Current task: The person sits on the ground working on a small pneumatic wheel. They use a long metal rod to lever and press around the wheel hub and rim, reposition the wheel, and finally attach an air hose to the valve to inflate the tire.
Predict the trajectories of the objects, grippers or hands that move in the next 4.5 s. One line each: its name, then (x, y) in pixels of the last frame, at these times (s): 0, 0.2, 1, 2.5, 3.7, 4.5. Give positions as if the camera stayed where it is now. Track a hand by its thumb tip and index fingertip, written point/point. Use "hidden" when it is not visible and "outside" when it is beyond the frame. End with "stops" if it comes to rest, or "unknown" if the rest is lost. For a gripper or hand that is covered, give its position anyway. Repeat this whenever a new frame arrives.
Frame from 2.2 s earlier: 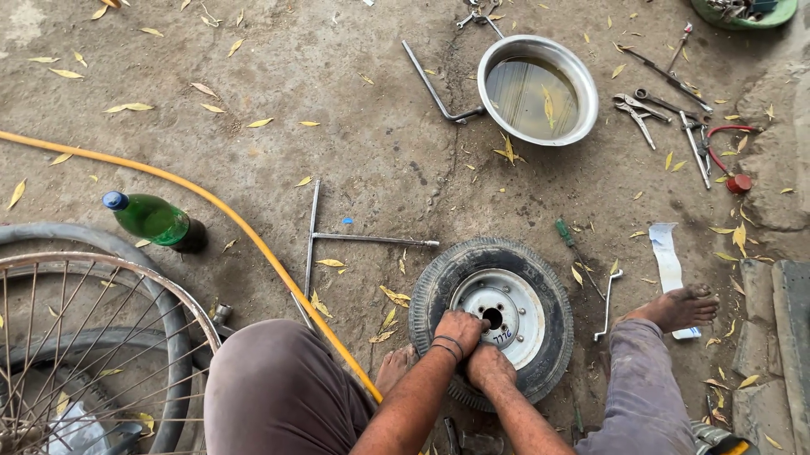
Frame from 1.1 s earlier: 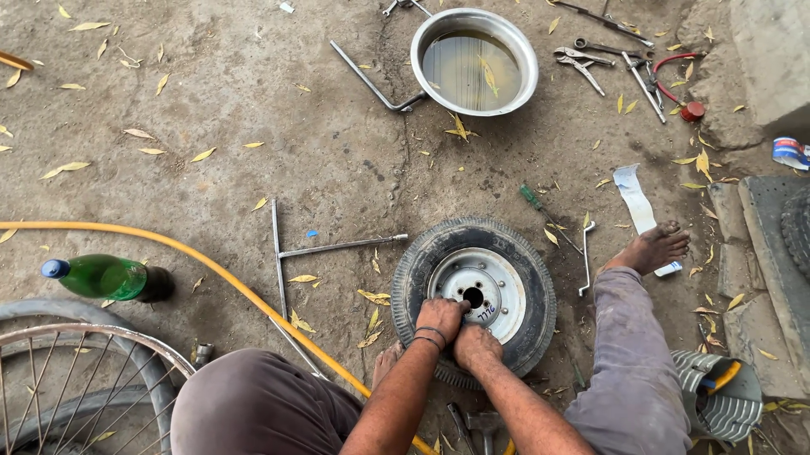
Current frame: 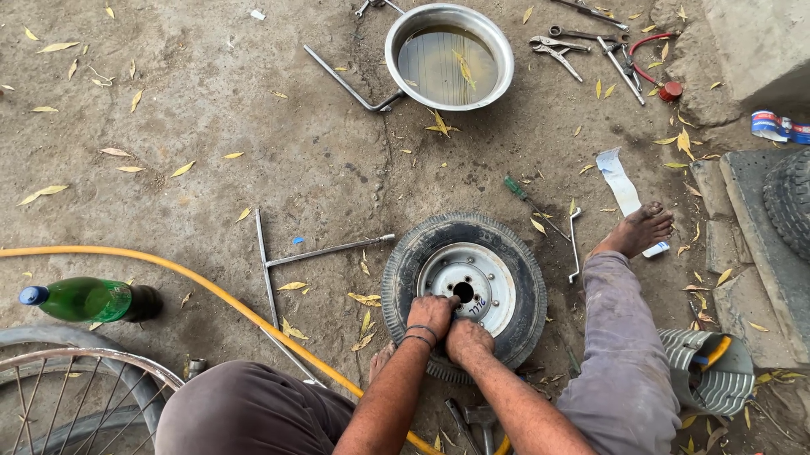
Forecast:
left hand: (447, 304)/(462, 298) (446, 304)/(461, 298) (447, 308)/(456, 295) (475, 301)/(451, 312) (479, 316)/(462, 303) (476, 321)/(467, 306)
right hand: (456, 340)/(461, 335) (456, 341)/(462, 335) (450, 323)/(454, 323) (443, 317)/(453, 325) (446, 323)/(446, 324) (450, 331)/(453, 333)

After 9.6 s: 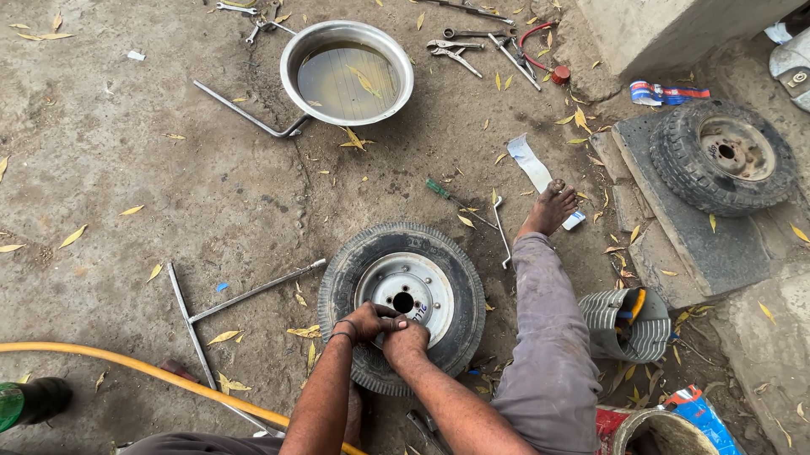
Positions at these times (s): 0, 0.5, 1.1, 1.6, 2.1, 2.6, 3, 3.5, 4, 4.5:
left hand: (408, 328)/(400, 314) (409, 328)/(402, 315) (405, 305)/(389, 325) (412, 319)/(402, 316) (412, 317)/(404, 316) (412, 318)/(401, 316) (411, 317)/(405, 315) (399, 300)/(395, 319) stops
right hand: (400, 343)/(406, 339) (399, 346)/(404, 339) (397, 319)/(402, 322) (391, 339)/(396, 339) (396, 339)/(400, 339) (397, 337)/(403, 333) (400, 338)/(402, 341) (394, 321)/(399, 326) (391, 344)/(399, 340) (393, 339)/(399, 337)

